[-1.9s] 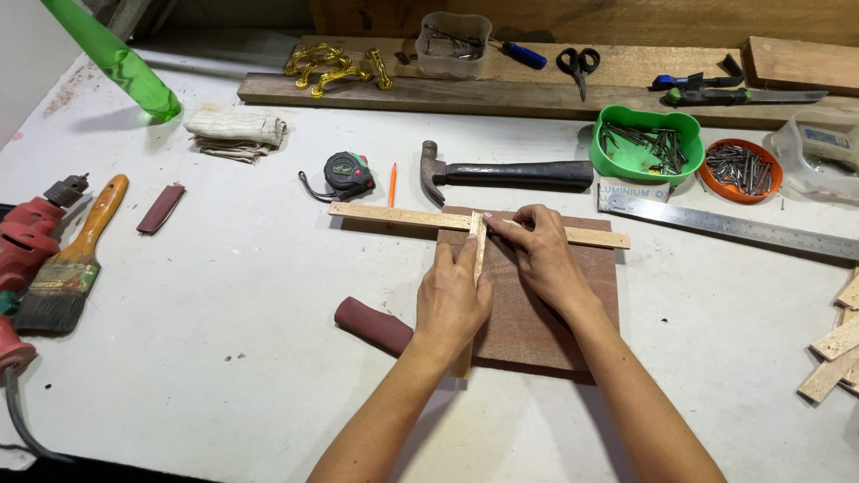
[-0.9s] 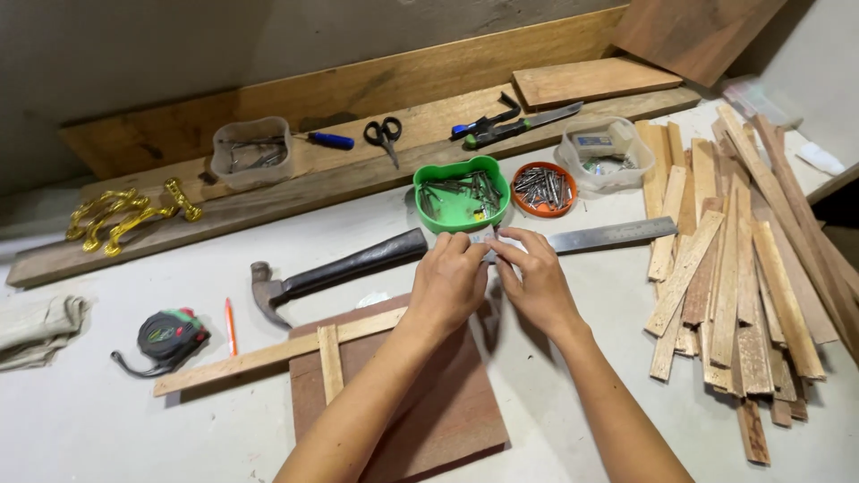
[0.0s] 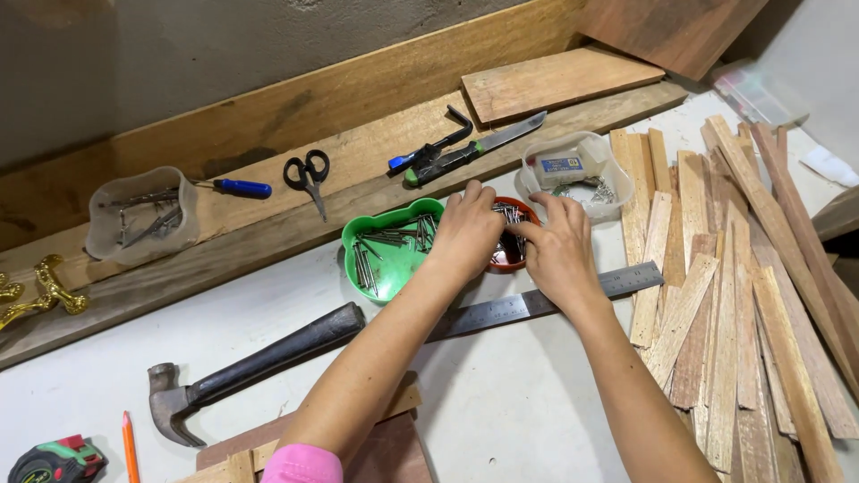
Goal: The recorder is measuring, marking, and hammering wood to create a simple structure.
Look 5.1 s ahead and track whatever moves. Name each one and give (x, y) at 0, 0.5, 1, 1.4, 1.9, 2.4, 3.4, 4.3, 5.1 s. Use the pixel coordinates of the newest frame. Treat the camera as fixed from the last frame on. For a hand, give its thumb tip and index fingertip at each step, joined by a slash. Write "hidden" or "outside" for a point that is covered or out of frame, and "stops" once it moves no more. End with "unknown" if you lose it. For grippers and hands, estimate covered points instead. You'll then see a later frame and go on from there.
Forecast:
claw hammer with black handle: (248, 365) (248, 365) (248, 365) (248, 365) (248, 365) (248, 365) (248, 365) (259, 361) outside
small nail: hidden hidden hidden (508, 230) (421, 313) outside (244, 458) (238, 376) outside
left hand: (491, 229)/(490, 227) (497, 226)/(495, 226) (496, 224)/(498, 221) (496, 235)/(500, 229) (414, 320)/(409, 314) (275, 481)/(265, 482) (196, 436)/(198, 428) (232, 381)/(238, 370) (75, 472)/(74, 442)
right hand: (537, 242)/(511, 227) (524, 244)/(515, 230) (514, 236)/(514, 228) (513, 240)/(517, 231) (425, 323)/(429, 311) outside/(287, 477) (247, 456)/(252, 447) (239, 378)/(244, 368) outside

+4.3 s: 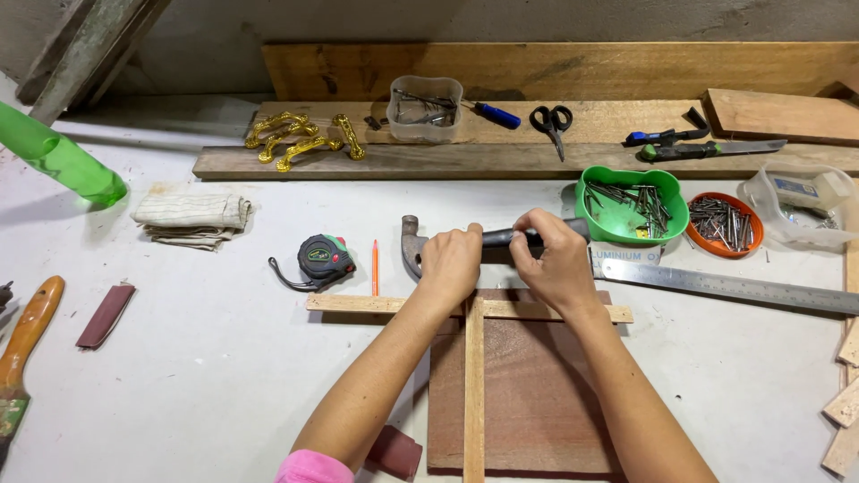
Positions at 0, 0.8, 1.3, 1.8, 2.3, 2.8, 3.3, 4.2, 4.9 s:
claw hammer with black handle: (491, 241) (441, 253) (403, 343) (444, 309) (456, 300) stops
small nail: (515, 232) (529, 322) (513, 334) (489, 309) (486, 312) (484, 310) (476, 307) stops
left hand: (463, 250)/(469, 244) (441, 236)/(434, 220) (432, 345)/(436, 312) (460, 314)/(454, 294) (459, 307)/(458, 286) (459, 312)/(457, 288) (463, 310)/(455, 288) stops
right hand: (517, 234)/(521, 228) (545, 319)/(532, 313) (528, 325)/(522, 325) (503, 308)/(499, 307) (498, 309)/(497, 305) (497, 307)/(497, 302) (485, 308)/(483, 305) stops

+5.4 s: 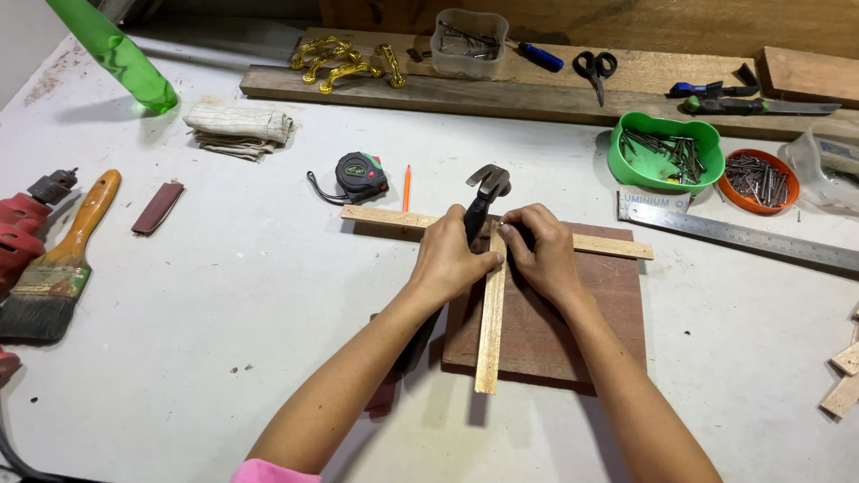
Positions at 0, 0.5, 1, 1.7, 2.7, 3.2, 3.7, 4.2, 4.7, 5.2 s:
maroon sandpaper roll: (381, 392) (384, 351) stops
left hand: (498, 258)/(471, 232) (499, 268)/(470, 238) (483, 239)/(465, 213) (488, 243)/(472, 213) (487, 242)/(466, 213) (482, 244)/(466, 221) (486, 239)/(466, 216) (487, 250)/(468, 218) stops
right hand: (502, 227)/(506, 222) (505, 231)/(508, 227) (502, 232)/(504, 229) (504, 237)/(504, 235) stops

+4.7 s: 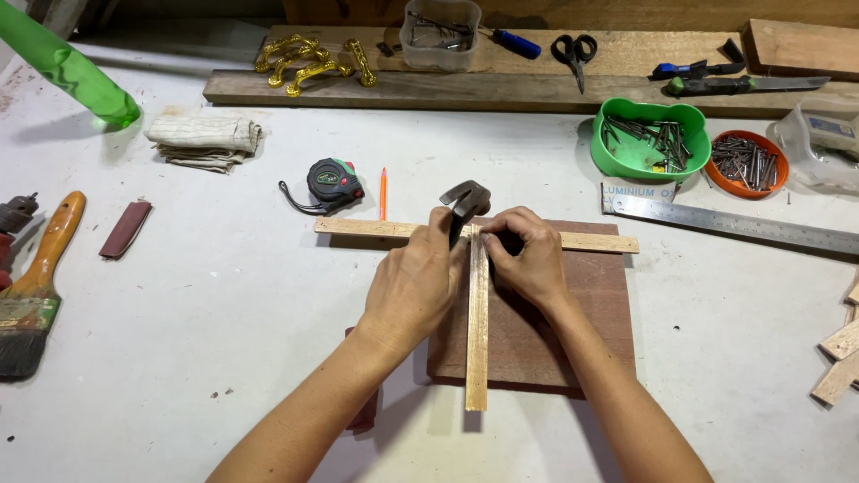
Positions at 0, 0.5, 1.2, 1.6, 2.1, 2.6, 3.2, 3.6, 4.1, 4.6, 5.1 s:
claw hammer with black handle: (442, 252) (441, 259) (442, 255) (458, 250) (464, 248) (463, 248) (463, 248) (438, 261) (443, 262) (450, 260) (442, 251)
left hand: (461, 245)/(441, 212) (462, 250)/(443, 218) (468, 251)/(442, 219) (486, 263)/(459, 210) (485, 263)/(467, 215) (484, 265)/(468, 214) (483, 263)/(467, 212) (460, 247)/(444, 220) (461, 255)/(449, 220) (463, 253)/(454, 221) (460, 242)/(445, 216)
right hand: (489, 239)/(488, 236) (489, 238)/(487, 235) (501, 250)/(499, 222) (499, 245)/(492, 225) (500, 245)/(496, 225) (499, 245)/(496, 227) (491, 241)/(493, 231) stops

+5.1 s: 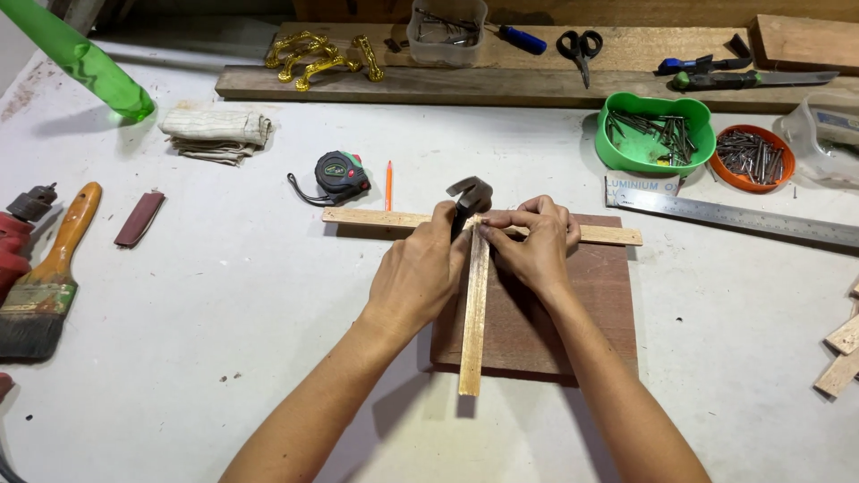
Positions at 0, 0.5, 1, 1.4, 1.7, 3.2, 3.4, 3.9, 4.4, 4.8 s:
claw hammer with black handle: (444, 243) (441, 245) (446, 245) (449, 255) (448, 255) (454, 261) (445, 252) (443, 248) (450, 254) (480, 262)
left hand: (462, 234)/(448, 209) (462, 231)/(440, 214) (467, 234)/(448, 210) (470, 247)/(449, 217) (465, 247)/(447, 223) (473, 252)/(455, 234) (466, 245)/(442, 222) (462, 245)/(442, 221) (469, 252)/(446, 227) (496, 265)/(488, 238)
right hand: (481, 234)/(494, 229) (491, 239)/(493, 227) (494, 248)/(495, 227) (485, 252)/(497, 229) (484, 254)/(493, 225) (484, 254)/(498, 227) (488, 255)/(492, 226) (492, 237)/(489, 221) (494, 241)/(499, 219) (520, 246)/(539, 199)

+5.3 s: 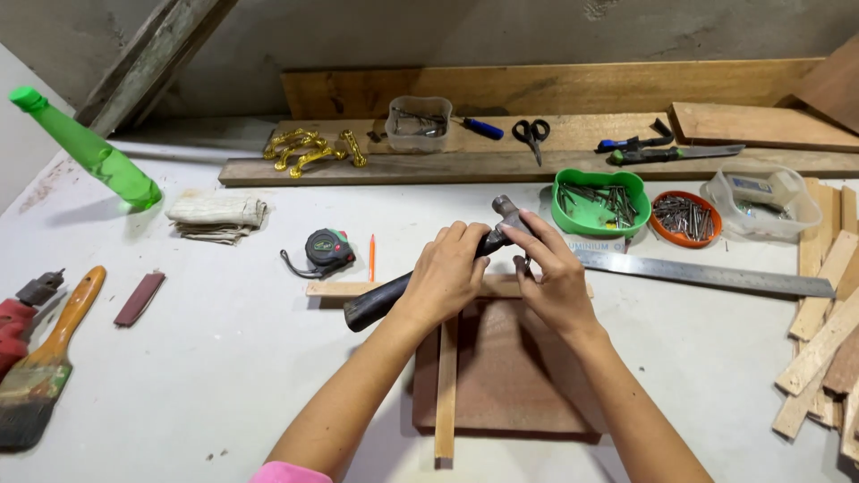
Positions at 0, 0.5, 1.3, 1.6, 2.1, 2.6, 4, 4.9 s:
claw hammer with black handle: (436, 271) (438, 227) (440, 238) (442, 236) (437, 215) stops
left hand: (485, 261)/(486, 232) (474, 219)/(481, 194) (473, 230)/(479, 208) (477, 227)/(483, 203) (532, 294)/(539, 262) (658, 385)/(669, 346) outside outside
right hand: (518, 261)/(505, 226) (515, 232)/(487, 188) (510, 240)/(485, 207) (514, 241)/(493, 211) (543, 300)/(542, 264) (664, 387)/(669, 348) outside outside

